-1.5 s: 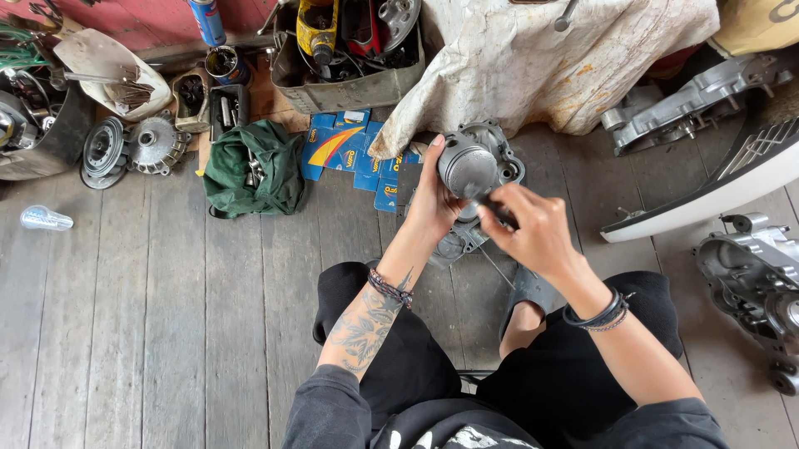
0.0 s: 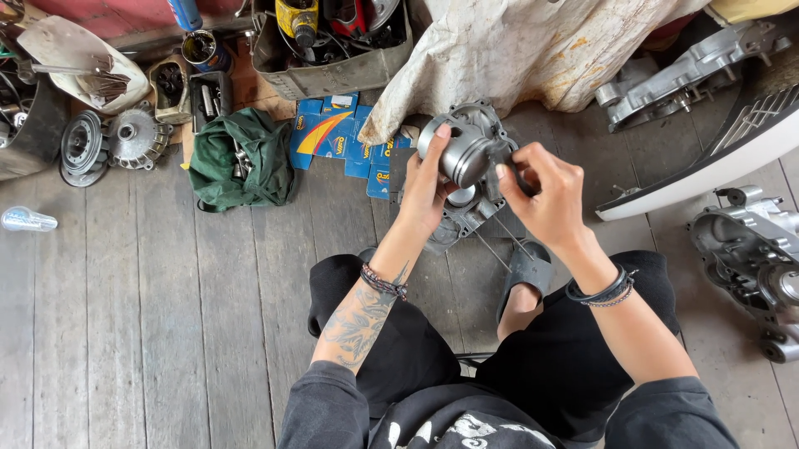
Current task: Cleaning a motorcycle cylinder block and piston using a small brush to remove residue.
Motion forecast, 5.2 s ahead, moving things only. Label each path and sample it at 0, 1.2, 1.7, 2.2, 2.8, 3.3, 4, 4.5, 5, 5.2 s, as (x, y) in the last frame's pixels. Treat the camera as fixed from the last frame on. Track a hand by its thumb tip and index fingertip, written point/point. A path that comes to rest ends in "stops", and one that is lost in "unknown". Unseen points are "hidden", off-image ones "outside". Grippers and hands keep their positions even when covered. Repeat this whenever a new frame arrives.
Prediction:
small dark-handled brush: (521, 178) (515, 187) (521, 178) (515, 183) (497, 197) (489, 201) (511, 180) (503, 191) (489, 196) (489, 193)
left hand: (444, 131)/(438, 146) (447, 129)/(449, 145) (442, 124)/(460, 139) (431, 117)/(456, 135) (430, 119)/(453, 139) (430, 119)/(454, 138) (433, 119)/(458, 138) (441, 126)/(450, 142) (439, 129)/(448, 140) (435, 128)/(440, 139)
right hand: (501, 166)/(511, 170) (496, 180)/(505, 183) (502, 170)/(514, 173) (495, 176)/(505, 178) (482, 189)/(491, 193) (477, 193)/(486, 195) (495, 173)/(504, 177) (482, 185)/(492, 187) (472, 189)/(481, 191) (474, 189)/(481, 190)

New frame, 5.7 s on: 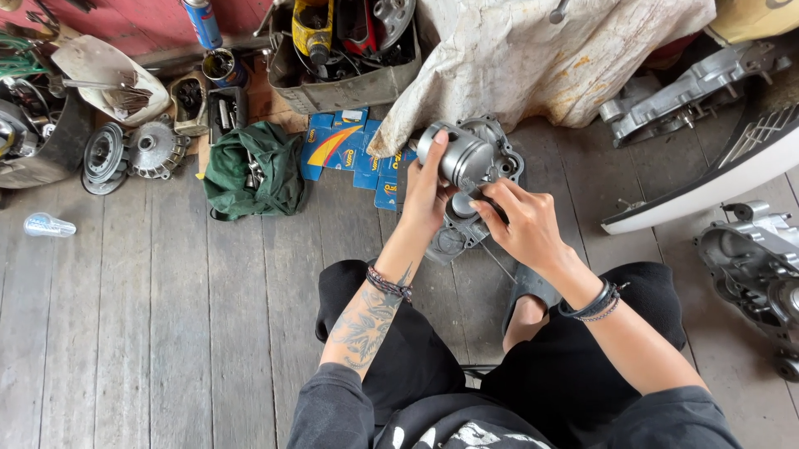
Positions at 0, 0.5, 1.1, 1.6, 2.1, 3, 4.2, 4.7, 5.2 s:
silver metal piston: (456, 156) (460, 158) (461, 160) (459, 162) (456, 162) (463, 175) (461, 168) (451, 163) (458, 164)
small dark-handled brush: (492, 206) (510, 201) (513, 198) (510, 201) (504, 203) (528, 177) (519, 194) (502, 202) (512, 193)
left hand: (443, 135)/(442, 150) (457, 141)/(449, 142) (456, 142)/(447, 144) (457, 143)/(440, 145) (449, 142)/(440, 139) (457, 150)/(455, 152) (461, 148)/(456, 146) (446, 138)/(446, 144) (440, 137)/(455, 154)
right hand: (476, 201)/(483, 200) (488, 195)/(496, 194) (495, 190)/(502, 191) (491, 193)/(496, 194) (486, 197)/(492, 194) (511, 174)/(518, 178) (498, 188)/(502, 188) (483, 199)/(490, 198) (495, 190)/(503, 189)

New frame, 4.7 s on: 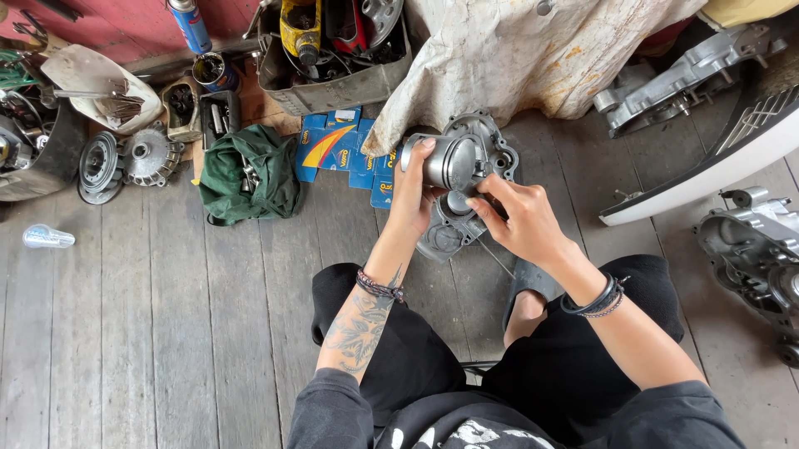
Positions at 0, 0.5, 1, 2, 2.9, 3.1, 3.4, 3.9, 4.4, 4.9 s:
silver metal piston: (441, 162) (447, 163) (446, 158) (451, 155) (463, 159) (460, 166) stops
small dark-handled brush: (492, 201) (502, 191) (483, 202) (507, 184) (524, 165) (530, 161) (520, 177) (526, 170) (526, 167) (524, 177)
left hand: (434, 138)/(435, 143) (428, 137)/(444, 153) (421, 137)/(437, 153) (425, 133)/(450, 147) (444, 146)/(451, 148) (451, 143)/(473, 149) (455, 145)/(452, 146) (456, 143)/(452, 147) (458, 145)/(461, 152) (467, 153)/(468, 143)
right hand: (473, 198)/(480, 197) (485, 188)/(493, 187) (470, 200)/(477, 200) (485, 185)/(498, 175) (508, 170)/(514, 165) (511, 165)/(517, 162) (502, 180)/(504, 173) (506, 177)/(512, 172) (506, 174)/(513, 169) (502, 185)/(509, 178)

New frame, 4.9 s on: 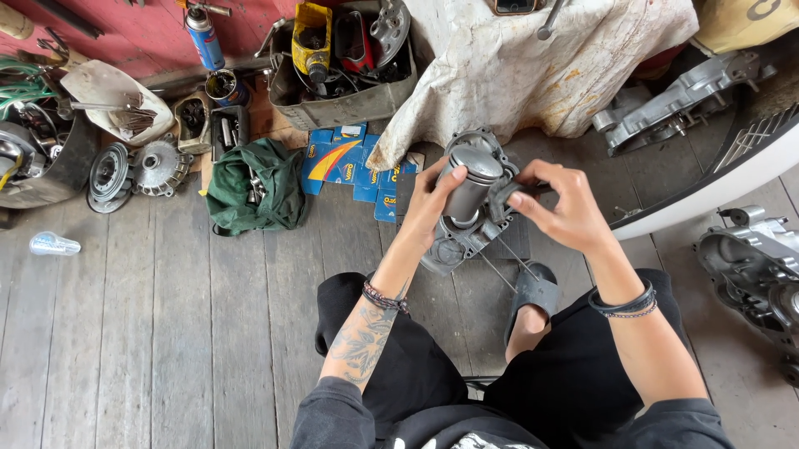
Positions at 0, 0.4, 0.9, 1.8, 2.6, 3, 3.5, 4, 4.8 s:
left hand: (474, 165)/(474, 157) (474, 169)/(476, 157) (481, 171)/(478, 162) (476, 170)/(472, 161) (474, 170)/(469, 158) (476, 168)/(471, 157) (464, 161)/(476, 147) (485, 180)/(480, 144) (485, 183)/(477, 145)

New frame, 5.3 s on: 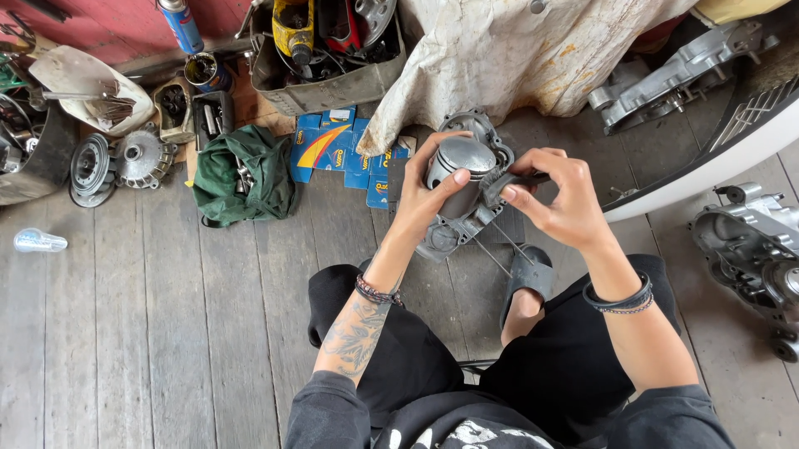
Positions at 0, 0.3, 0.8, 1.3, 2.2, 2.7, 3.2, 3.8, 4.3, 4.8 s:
silver metal piston: (461, 171) (459, 171) (458, 169) (459, 170) (459, 183) (454, 186) (458, 189) (456, 188) (454, 187) (453, 197)
left hand: (468, 169)/(468, 132) (467, 170)/(466, 131) (471, 171)/(463, 130) (469, 170)/(465, 133) (455, 163)/(486, 157) (446, 165)/(486, 157) (445, 167)/(467, 155) (444, 163)/(468, 154) (443, 156)/(475, 157) (440, 159)/(486, 167)
right hand: (500, 186)/(508, 178) (499, 186)/(508, 178) (502, 181)/(512, 174) (505, 180)/(513, 173) (502, 192)/(508, 179) (505, 190)/(512, 178) (499, 203)/(505, 187) (500, 199)/(507, 183) (502, 188)/(509, 175) (503, 203)/(509, 188)

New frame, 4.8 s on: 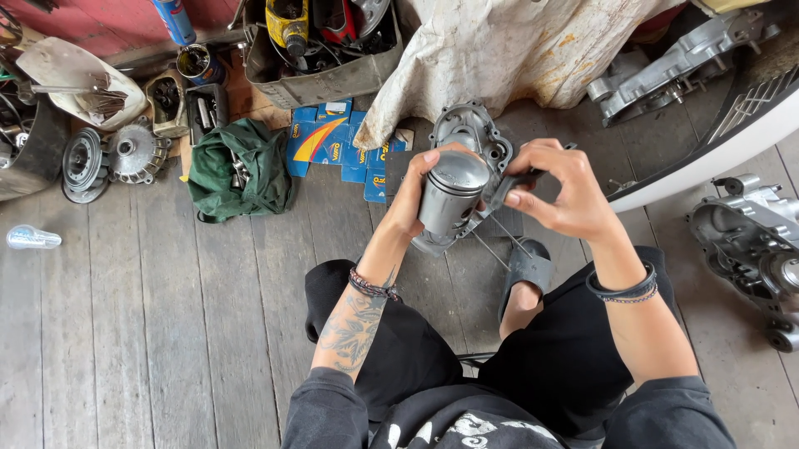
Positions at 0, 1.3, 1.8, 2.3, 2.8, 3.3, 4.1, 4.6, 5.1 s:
silver metal piston: (452, 190) (457, 168) (457, 168) (455, 169) (457, 167) (457, 169) (460, 169) (461, 166) (456, 176)
small dark-handled brush: (527, 178) (529, 167) (530, 164) (534, 159) (529, 164) (525, 170) (531, 162) (521, 177) (529, 166)
left hand: (439, 151)/(486, 159) (466, 166)/(451, 134) (459, 161)/(453, 134) (456, 159)/(454, 137) (472, 167)/(464, 131) (476, 169)/(466, 129) (452, 146)/(466, 121) (464, 155)/(463, 117) (452, 151)/(468, 123)
right hand: (503, 195)/(509, 180) (503, 182)/(512, 168) (505, 178)/(513, 165) (508, 171)/(515, 159) (502, 178)/(512, 165) (501, 182)/(510, 169) (503, 174)/(512, 164) (495, 187)/(503, 172) (501, 177)/(507, 167)

